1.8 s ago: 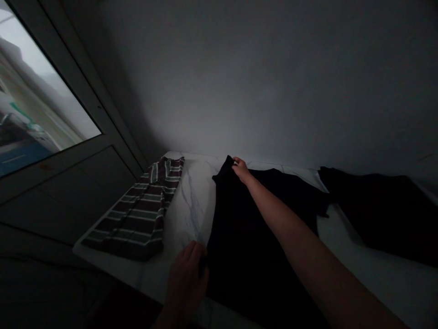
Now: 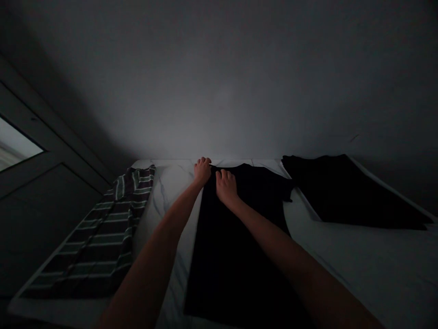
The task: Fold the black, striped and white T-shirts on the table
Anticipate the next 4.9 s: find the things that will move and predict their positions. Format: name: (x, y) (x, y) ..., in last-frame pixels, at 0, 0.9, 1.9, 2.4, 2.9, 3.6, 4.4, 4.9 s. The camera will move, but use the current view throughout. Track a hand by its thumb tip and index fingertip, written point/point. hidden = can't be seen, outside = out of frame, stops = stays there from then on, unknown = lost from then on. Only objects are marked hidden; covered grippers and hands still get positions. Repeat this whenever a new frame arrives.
black T-shirt: (236, 233) (248, 231) (247, 230) (235, 230) (236, 230) (237, 217) (235, 236) (229, 230)
left hand: (210, 168)/(211, 163) (219, 256)/(224, 234) (266, 163)/(268, 161) (226, 176)/(232, 175) (244, 169)/(247, 167) (296, 184)/(291, 176) unknown
right hand: (219, 182)/(217, 176) (248, 304)/(235, 273) (275, 231)/(274, 222) (229, 191)/(225, 191) (225, 207)/(225, 195) (291, 253)/(296, 247) (264, 260)/(257, 246) (272, 273)/(258, 255)

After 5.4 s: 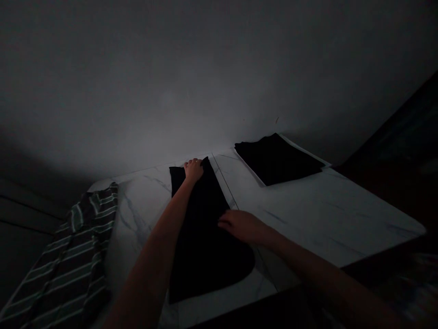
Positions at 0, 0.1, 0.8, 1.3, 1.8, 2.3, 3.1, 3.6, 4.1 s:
black T-shirt: (202, 224) (204, 223) (206, 223) (202, 221) (202, 222) (202, 223) (203, 247) (200, 209) (200, 211)
left hand: (200, 168)/(203, 163) (207, 169)/(210, 163) (213, 172)/(212, 166) (231, 277)/(238, 256) (230, 260)/(234, 256) (182, 289)/(199, 279) outside (175, 190)/(174, 184) (178, 192)/(176, 182)
right hand: (219, 224)/(217, 222) (216, 198)/(212, 198) (214, 236)/(210, 216) (244, 266)/(237, 255) (251, 266)/(241, 258) (265, 274)/(247, 273) (269, 280)/(260, 284) (212, 178)/(214, 175) (210, 182)/(209, 172)

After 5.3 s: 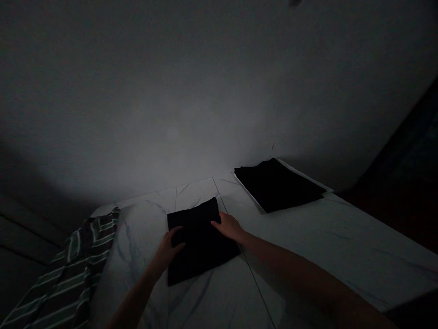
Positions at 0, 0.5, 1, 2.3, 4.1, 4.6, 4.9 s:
black T-shirt: (199, 239) (245, 175) (276, 182) (270, 186) stops
striped T-shirt: (72, 274) (72, 274) (72, 274) (72, 274) (205, 244) (187, 236) (186, 232)
left hand: (184, 243)/(181, 228) (230, 177)/(219, 163) (266, 195)/(253, 183) (160, 229)/(159, 218) (191, 193)/(177, 176) (164, 194)/(163, 194) (136, 189)/(116, 182)

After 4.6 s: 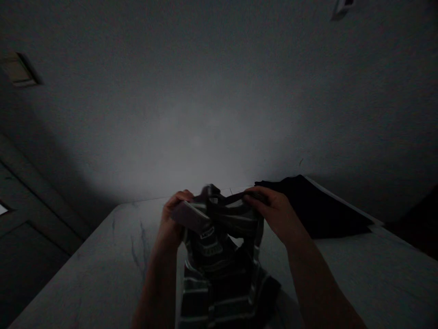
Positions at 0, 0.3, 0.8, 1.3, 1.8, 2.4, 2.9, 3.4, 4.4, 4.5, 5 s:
striped T-shirt: (222, 260) (219, 256) (222, 275) (223, 263) (223, 270) (226, 253) (204, 167) (200, 161) outside (226, 318) (217, 271)
left hand: (193, 205)/(191, 204) (162, 195)/(144, 185) (226, 218)/(225, 219) (212, 209)/(216, 211) (210, 215)/(210, 213) (187, 201)/(182, 202) (138, 122)/(144, 120) (123, 117)/(129, 111) unknown
right hand: (242, 197)/(240, 198) (249, 187)/(247, 191) (236, 216)/(231, 211) (240, 204)/(237, 209) (234, 206)/(230, 210) (263, 182)/(269, 184) (235, 118)/(238, 119) (238, 109)/(243, 116) (319, 193)/(310, 206) (270, 184)/(275, 194) (236, 203)/(239, 206)

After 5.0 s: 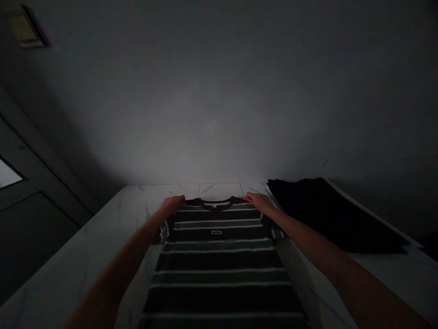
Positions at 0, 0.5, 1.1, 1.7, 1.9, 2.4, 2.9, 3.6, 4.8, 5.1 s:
striped T-shirt: (219, 265) (216, 243) (217, 248) (216, 256) (216, 256) (214, 254) (214, 258) (222, 257) (217, 266) (218, 260)
left hand: (184, 203)/(183, 203) (186, 190)/(185, 190) (195, 204)/(193, 195) (168, 291)/(179, 266) (156, 311)/(171, 285) (290, 315)/(290, 288) outside outside (161, 215)/(155, 211) (164, 206)/(161, 207)
right hand: (245, 199)/(248, 202) (241, 188)/(243, 188) (230, 202)/(235, 194) outside outside (278, 213)/(275, 213) (258, 196)/(258, 194) (277, 325)/(251, 294) (234, 234)/(236, 219) (234, 221)/(236, 209)

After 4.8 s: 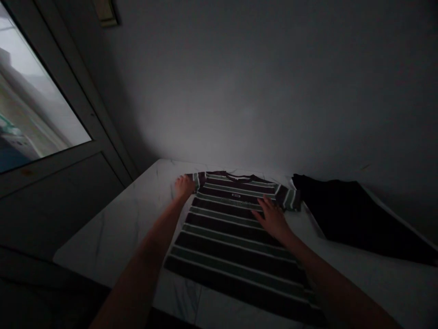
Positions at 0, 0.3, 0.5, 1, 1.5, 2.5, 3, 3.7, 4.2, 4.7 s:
striped T-shirt: (234, 233) (234, 230) (229, 228) (217, 223) (217, 223) (214, 227) (223, 225) (232, 236) (227, 227) (232, 226)
left hand: (191, 184)/(186, 181) (192, 179)/(189, 180) (188, 177)/(186, 177) (185, 178)/(182, 172) (182, 230)/(188, 218) (154, 257)/(150, 250) (167, 260)/(174, 257) unknown
right hand: (253, 212)/(256, 201) (253, 203)/(256, 193) (248, 202)/(252, 193) (233, 201)/(240, 191) outside/(246, 294) (185, 176)/(181, 171) (202, 164)/(203, 165) (217, 173)/(221, 171) (224, 176)/(226, 171) (199, 213)/(200, 197)

